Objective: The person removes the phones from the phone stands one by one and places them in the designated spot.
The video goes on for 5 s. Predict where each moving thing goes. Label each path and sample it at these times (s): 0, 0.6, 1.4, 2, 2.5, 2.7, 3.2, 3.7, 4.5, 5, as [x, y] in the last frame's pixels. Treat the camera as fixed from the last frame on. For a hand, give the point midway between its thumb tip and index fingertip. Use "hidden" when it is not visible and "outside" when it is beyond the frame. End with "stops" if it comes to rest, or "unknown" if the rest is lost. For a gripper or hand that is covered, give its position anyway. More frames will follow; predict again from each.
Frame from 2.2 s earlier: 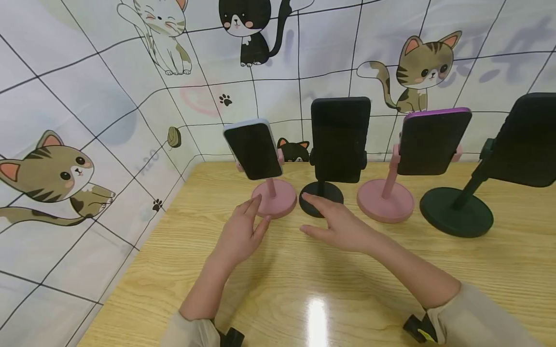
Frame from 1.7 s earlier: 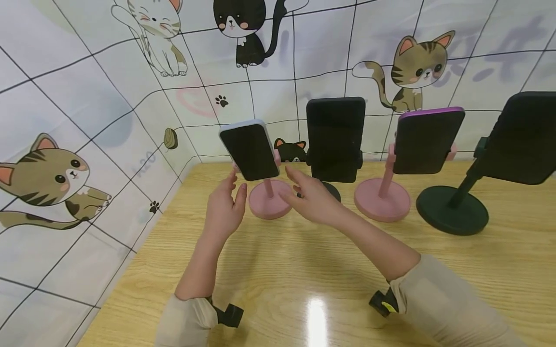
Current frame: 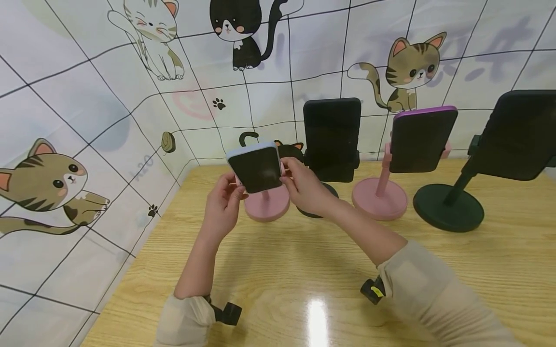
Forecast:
phone in light blue case: [257, 169] [262, 173] [277, 181] [313, 190] [338, 197] [343, 201] [347, 207] [346, 209] [339, 210] [333, 202]
pink phone stand: [266, 198] [266, 204] [282, 223] [314, 236] [337, 243] [337, 244] [337, 246] [337, 247] [313, 223] [317, 258]
left hand: [248, 181] [251, 187] [265, 201] [297, 211] [318, 217] [322, 220] [323, 226] [323, 227] [346, 212] [341, 213]
right hand: [282, 173] [287, 180] [305, 191] [344, 208] [370, 218] [374, 223] [375, 226] [374, 227] [322, 208] [317, 193]

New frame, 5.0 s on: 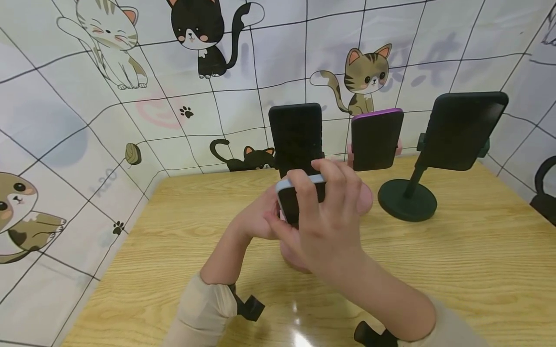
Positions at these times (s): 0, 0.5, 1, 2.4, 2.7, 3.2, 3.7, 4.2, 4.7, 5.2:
phone in light blue case: [301, 200] [303, 197] [304, 197] [313, 213] [315, 220] [318, 230] [353, 238] [388, 246] [374, 263] [371, 267]
pink phone stand: [291, 255] [293, 253] [295, 251] [297, 254] [291, 249] [295, 219] [311, 231] [310, 231] [300, 232] [294, 233]
left hand: [310, 210] [316, 212] [318, 216] [314, 221] [316, 215] [322, 210] [323, 209] [321, 209] [310, 211] [301, 211]
right hand: [285, 191] [293, 186] [295, 182] unknown

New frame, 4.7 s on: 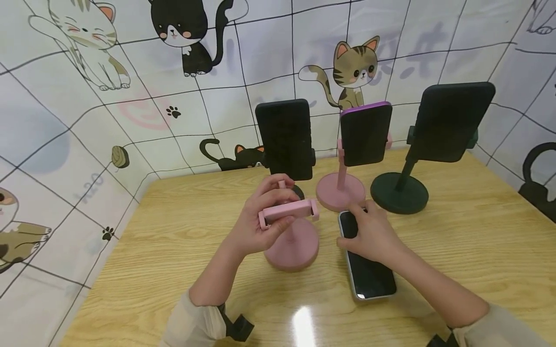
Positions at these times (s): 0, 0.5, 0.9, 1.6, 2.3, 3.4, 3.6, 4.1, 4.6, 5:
pink phone stand: [290, 232] [285, 234] [269, 228] [234, 203] [230, 189] [234, 187] stops
left hand: [300, 210] [291, 211] [270, 204] [232, 177] [229, 162] [221, 154] [218, 154] [218, 160] [245, 186] [273, 160]
right hand: [347, 223] [344, 229] [344, 230] [344, 237] [341, 237] [342, 237] [342, 237] [342, 237] [332, 218] [318, 165]

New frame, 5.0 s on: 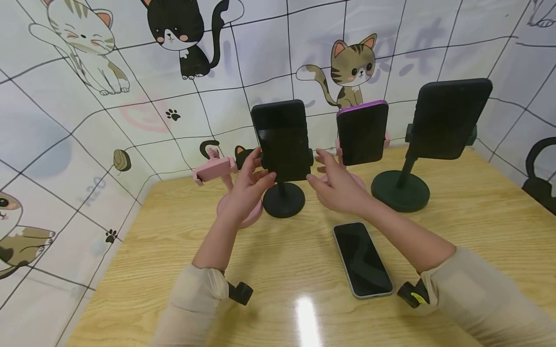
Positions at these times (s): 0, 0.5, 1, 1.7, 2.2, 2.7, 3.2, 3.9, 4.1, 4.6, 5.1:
black phone: [281, 141] [281, 141] [283, 141] [286, 143] [288, 148] [297, 159] [303, 168] [312, 174] stops
black phone stand: [282, 192] [283, 192] [282, 192] [282, 194] [289, 201] [291, 214] [294, 225] [294, 228] stops
left hand: [270, 161] [276, 155] [278, 156] [281, 158] [282, 167] [287, 183] [291, 193] [297, 199] stops
right hand: [316, 165] [309, 154] [308, 155] [312, 157] [316, 163] [326, 175] [333, 185] [337, 191] stops

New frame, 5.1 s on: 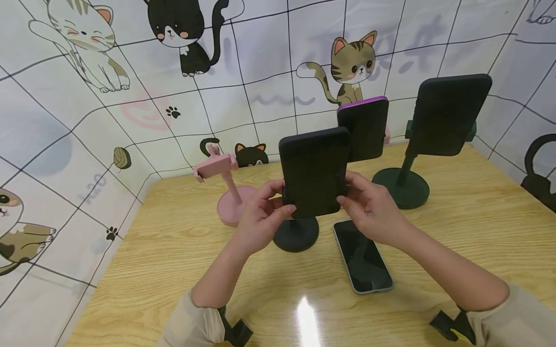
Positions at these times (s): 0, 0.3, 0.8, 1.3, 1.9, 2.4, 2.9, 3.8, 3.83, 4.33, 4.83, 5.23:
black phone: [314, 173] [314, 171] [313, 171] [299, 164] [300, 165] [302, 167] [304, 171] [319, 184] [319, 185] [319, 195] [336, 217] [376, 246]
left hand: [298, 197] [297, 195] [295, 188] [311, 190] [311, 196] [310, 203] [308, 198] [314, 191] [314, 191] [315, 186] [314, 185] [310, 182]
right hand: [338, 189] [339, 189] [332, 155] [285, 155] [294, 151] [297, 155] [298, 159] [316, 170] [316, 170] [314, 184] [336, 199] [358, 208]

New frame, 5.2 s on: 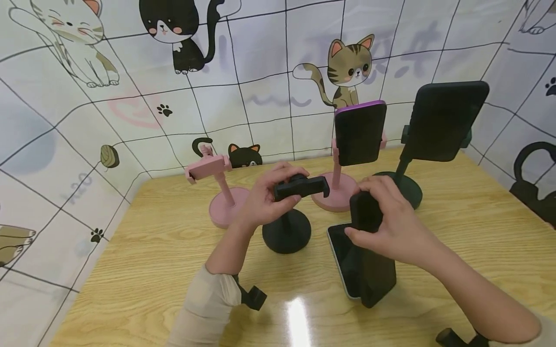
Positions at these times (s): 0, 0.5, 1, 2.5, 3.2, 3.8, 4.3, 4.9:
black phone: [373, 252] [411, 267] [407, 265] [399, 260] stops
black phone stand: [285, 221] [282, 202] [279, 194] stops
left hand: [307, 186] [303, 167] [296, 159] [291, 158] [291, 157] [287, 150] [277, 162] [339, 155]
right hand: [355, 213] [386, 227] [381, 228] [370, 229] [369, 230] [372, 229] [375, 200] [379, 140]

